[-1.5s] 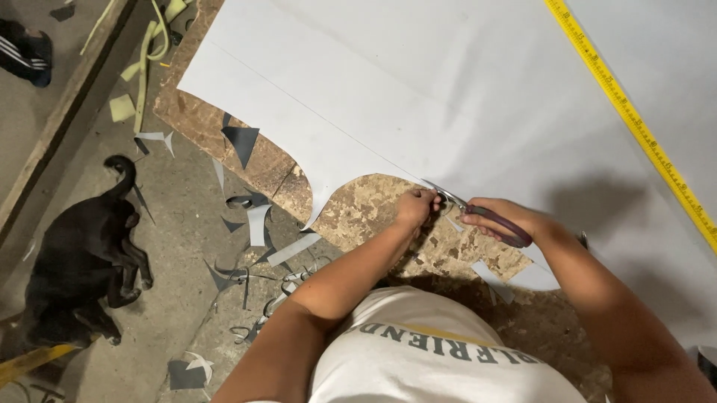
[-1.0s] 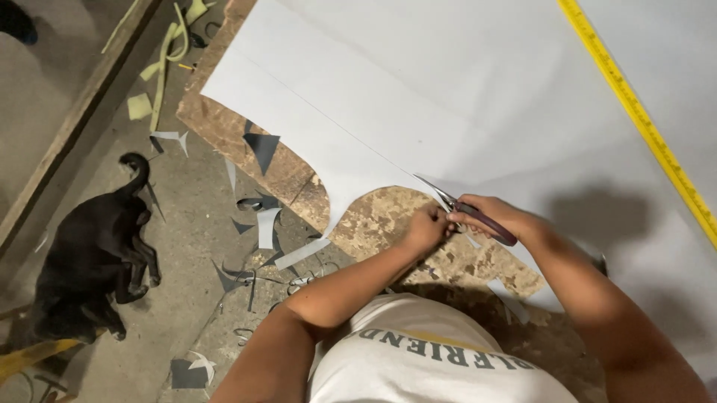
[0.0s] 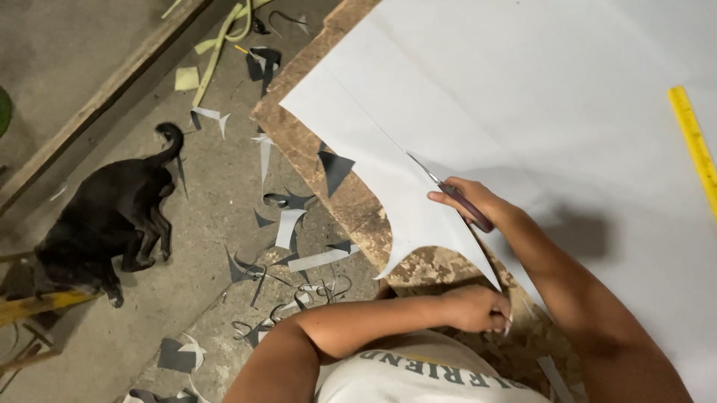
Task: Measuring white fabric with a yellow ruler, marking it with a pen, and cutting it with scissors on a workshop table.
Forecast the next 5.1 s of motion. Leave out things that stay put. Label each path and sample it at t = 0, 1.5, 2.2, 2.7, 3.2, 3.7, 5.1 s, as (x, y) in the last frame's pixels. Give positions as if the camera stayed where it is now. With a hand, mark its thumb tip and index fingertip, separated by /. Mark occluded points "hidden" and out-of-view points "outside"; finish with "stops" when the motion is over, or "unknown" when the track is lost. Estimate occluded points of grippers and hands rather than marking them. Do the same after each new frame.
scissors with dark handles: (445, 188) (458, 217) outside outside outside outside hidden
long white fabric offcut with curved edges: (398, 201) hidden outside outside outside outside hidden
right hand: (430, 195)/(443, 200) (435, 213)/(432, 216) outside outside outside outside unknown

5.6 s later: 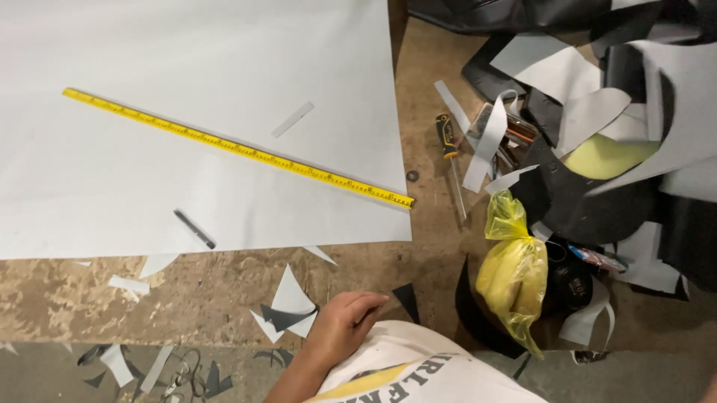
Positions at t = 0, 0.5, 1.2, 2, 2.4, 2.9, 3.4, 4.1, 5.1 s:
scissors with dark handles: hidden hidden (439, 266) (415, 271) (401, 274) (401, 274) (401, 274) (401, 274) hidden
long yellow ruler: (242, 149) (242, 149) (242, 149) (242, 149) (242, 149) (254, 150) (214, 207) (156, 168) (156, 253)
black pen: (195, 228) (195, 228) (195, 228) (192, 220) (238, 211) (275, 157) (221, 221) hidden (175, 250)
large white fabric sheet on a roll: (202, 118) (202, 118) (202, 118) (202, 118) (202, 118) (124, 121) (104, 125) (27, 147) (156, 206)
left hand: (378, 310)/(385, 299) (393, 307)/(401, 298) (369, 301)/(377, 292) (197, 285)/(199, 279) (176, 250)/(183, 232) (167, 239)/(175, 226) (149, 212)/(154, 221) (57, 273)/(72, 284) (58, 352)/(67, 354)

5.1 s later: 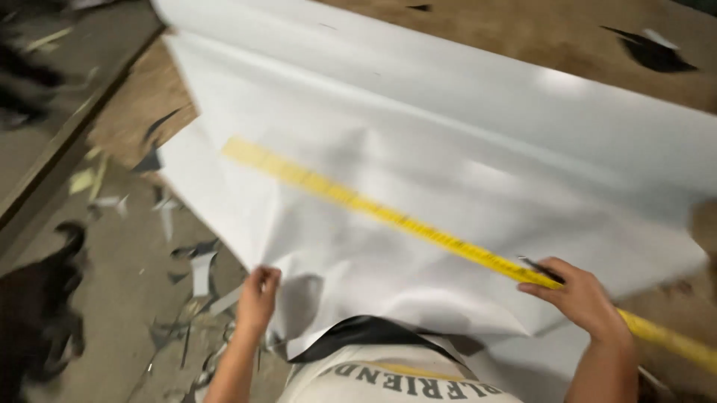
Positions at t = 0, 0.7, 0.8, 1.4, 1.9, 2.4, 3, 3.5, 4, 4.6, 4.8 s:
long yellow ruler: (459, 246) (427, 199) (422, 197) (456, 138) stops
black pen: (542, 270) (463, 229) (453, 223) (467, 139) (509, 58) (541, 44) outside outside outside (556, 335) (582, 346)
large white fabric sheet on a roll: (426, 190) (379, 163) (368, 153) (372, 142) (375, 133) (415, 132) (438, 92) (442, 88) (447, 84) (414, 139) (398, 142)
left hand: (276, 274)/(276, 278) (231, 209)/(232, 228) (229, 197)/(225, 221) unknown
right hand: (521, 287)/(530, 275) (465, 247)/(488, 241) (457, 238)/(474, 232) (487, 170)/(486, 153) (506, 104)/(513, 89) (526, 87)/(549, 74) (549, 27)/(566, 11) unknown

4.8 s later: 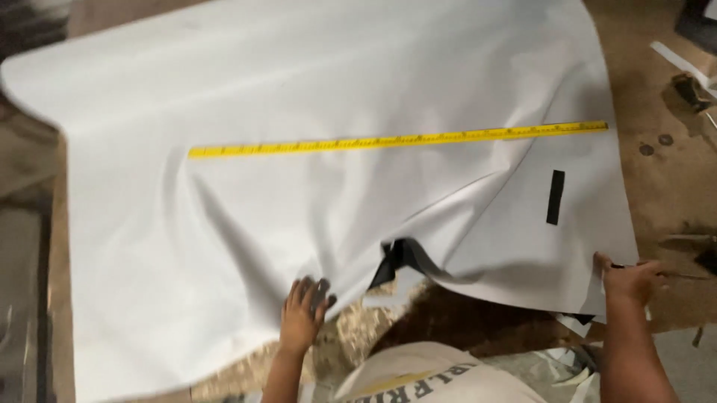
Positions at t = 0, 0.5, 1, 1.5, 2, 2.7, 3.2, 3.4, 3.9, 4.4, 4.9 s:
black pen: (650, 270) (580, 275) (511, 281) (444, 286) (381, 318) (333, 298) (233, 238) (233, 222) (203, 233) (216, 233) (222, 227)
large white fabric sheet on a roll: (342, 174) (367, 189) (362, 192) (336, 199) (318, 204) stops
left hand: (326, 302)/(319, 281) (308, 319)/(294, 304) (254, 340)/(234, 331) (220, 321)/(198, 307) (208, 339)/(191, 319) (133, 316)/(111, 320) (131, 322)/(107, 329) stops

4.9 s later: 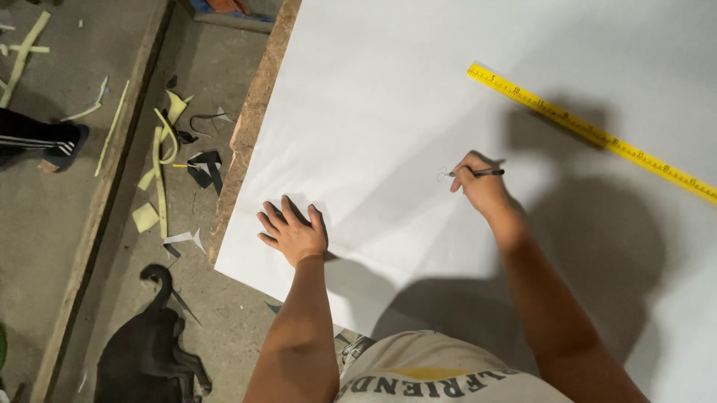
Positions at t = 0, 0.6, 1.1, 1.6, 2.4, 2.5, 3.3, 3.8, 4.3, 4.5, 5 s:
long yellow ruler: (611, 142) (611, 142) (611, 142) (615, 146) (499, 214) (501, 216) (472, 279) (480, 291) (469, 287) stops
black pen: (476, 172) (487, 172) (499, 179) (593, 177) (519, 268) (519, 269) (480, 331) (506, 347) (557, 390) (573, 391) (584, 389)
left hand: (313, 208)/(284, 198) (313, 208)/(284, 199) (312, 208)/(283, 199) (311, 209)/(283, 199) (313, 208)/(284, 197) (310, 208)/(284, 198) (246, 225)/(242, 213) (244, 217)/(239, 206) (244, 208)/(232, 203) (241, 209)/(230, 205) (237, 213)/(229, 209)
right hand: (462, 170)/(454, 173) (474, 162)/(468, 164) (485, 172)/(476, 175) (590, 156)/(598, 138) (494, 260)/(509, 246) (506, 260)/(507, 253) (473, 320)/(469, 311) (502, 324)/(493, 317) (533, 355)/(539, 348) (547, 358)/(549, 354) (553, 364)/(552, 369)

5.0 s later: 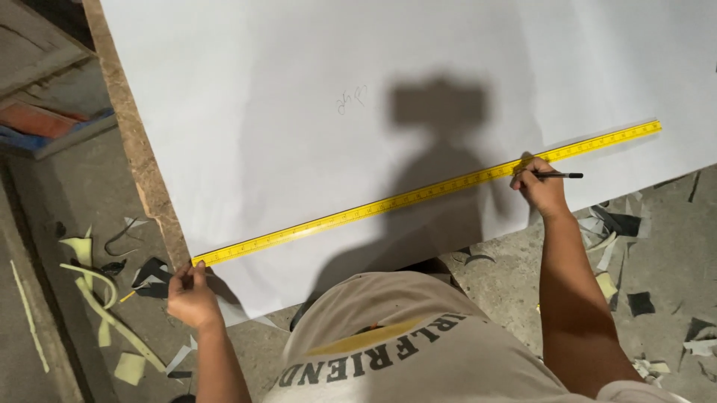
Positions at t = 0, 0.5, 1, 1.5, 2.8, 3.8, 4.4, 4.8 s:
long yellow ruler: (435, 190) (445, 190) (431, 191) (407, 93) (357, 48) (389, 36) (425, 109) (454, 137)
black pen: (549, 175) (544, 174) (535, 183) (519, 91) (490, 48) (489, 17) (478, 124) (522, 273)
left hand: (199, 264)/(189, 266) (200, 266)/(190, 265) (202, 266)/(191, 266) (171, 171)/(161, 170) (148, 123)/(134, 112) (151, 119)/(132, 114) (319, 132)/(295, 100) (449, 150)/(444, 121)
right hand: (519, 177)/(520, 180) (517, 172)/(521, 179) (509, 172)/(509, 160) (512, 65)/(526, 70) (476, 24)/(470, 31) (470, 24)/(471, 24) (454, 118)/(466, 109) (496, 248)/(508, 253)

